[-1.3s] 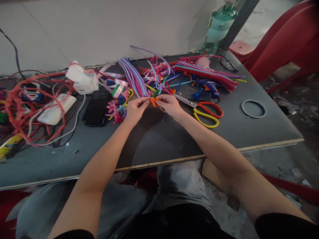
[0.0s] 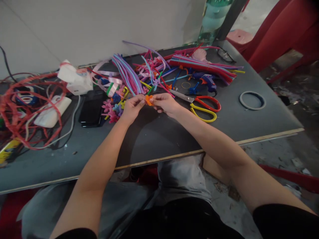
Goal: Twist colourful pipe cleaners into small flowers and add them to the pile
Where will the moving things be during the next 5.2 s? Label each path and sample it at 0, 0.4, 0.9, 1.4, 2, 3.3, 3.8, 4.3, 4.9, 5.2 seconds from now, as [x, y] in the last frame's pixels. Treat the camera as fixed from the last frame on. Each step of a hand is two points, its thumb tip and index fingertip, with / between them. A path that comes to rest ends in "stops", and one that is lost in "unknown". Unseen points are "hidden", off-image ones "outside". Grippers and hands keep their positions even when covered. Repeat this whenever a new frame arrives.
orange pipe cleaner flower: [149, 100] [150, 99] [149, 101] [150, 103] [150, 102] [150, 99] [149, 98] [147, 100] [146, 99] [143, 95]
left hand: [146, 100]/[147, 104] [148, 100]/[148, 95] [148, 101]/[149, 99] [151, 102]/[150, 102] [147, 99]/[146, 98] [148, 101]/[148, 99] [148, 98]/[147, 95] [151, 105]/[149, 96] [151, 103]/[149, 95] [146, 98]/[146, 93]
right hand: [143, 100]/[150, 102] [147, 99]/[152, 100] [148, 101]/[149, 103] [150, 104]/[150, 105] [149, 101]/[151, 103] [148, 100]/[150, 101] [147, 100]/[150, 101] [145, 100]/[150, 103] [143, 96]/[149, 101] [151, 88]/[150, 97]

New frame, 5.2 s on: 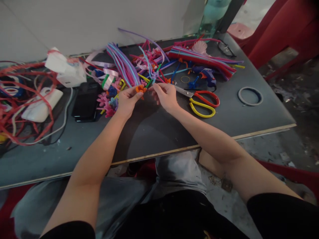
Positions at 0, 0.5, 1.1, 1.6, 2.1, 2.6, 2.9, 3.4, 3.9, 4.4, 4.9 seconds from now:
orange pipe cleaner flower: [141, 88] [140, 90] [145, 91] [147, 91] [147, 91] [151, 91] [152, 91] [151, 91] [150, 95] [150, 96] [148, 89]
left hand: [144, 92]/[144, 86] [144, 90]/[142, 86] [152, 96]/[149, 92] [144, 95]/[146, 94] [144, 94]/[145, 94] [146, 95]/[147, 94] [144, 93]/[146, 93] [146, 93]/[146, 93] [144, 92]/[144, 93] [147, 93]/[143, 96] [143, 90]/[142, 93]
right hand: [150, 81]/[148, 90] [147, 88]/[145, 87] [149, 91]/[147, 92] [150, 93]/[148, 93] [148, 88]/[147, 84] [149, 91]/[150, 93] [151, 92]/[150, 93] [150, 92]/[149, 92] [147, 97]/[147, 95] [147, 97]/[147, 96] [143, 94]/[147, 90]

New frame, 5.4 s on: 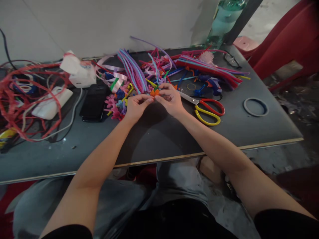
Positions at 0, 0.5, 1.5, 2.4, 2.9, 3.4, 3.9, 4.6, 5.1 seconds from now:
orange pipe cleaner flower: [155, 94] [153, 95] [157, 99] [157, 95] [156, 97] [155, 97] [155, 97] [154, 100] [157, 95]

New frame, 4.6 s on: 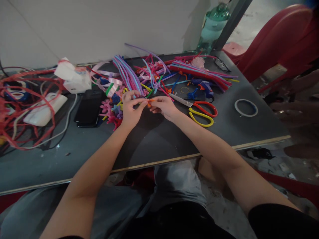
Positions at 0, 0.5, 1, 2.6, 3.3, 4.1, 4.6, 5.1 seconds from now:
orange pipe cleaner flower: [150, 104] [152, 99] [151, 101] [150, 98] [149, 100] [150, 99] [149, 97] [150, 99]

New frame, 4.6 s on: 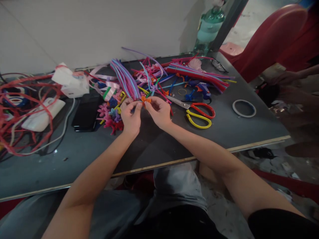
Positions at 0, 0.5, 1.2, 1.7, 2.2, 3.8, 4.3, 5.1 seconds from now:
right hand: [144, 101]/[144, 101] [144, 104]/[146, 104] [141, 104]/[145, 105] [141, 104]/[144, 104] [144, 104]/[145, 106] [143, 103]/[147, 107] stops

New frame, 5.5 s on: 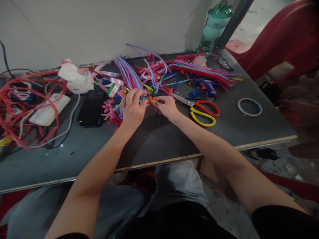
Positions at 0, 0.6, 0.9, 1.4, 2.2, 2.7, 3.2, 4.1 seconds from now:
right hand: [149, 101]/[150, 104] [150, 100]/[149, 102] [151, 101]/[149, 104] [148, 100]/[149, 103] [149, 99]/[151, 102] [148, 97]/[151, 103] [153, 92]/[152, 91] [152, 107]/[147, 96]

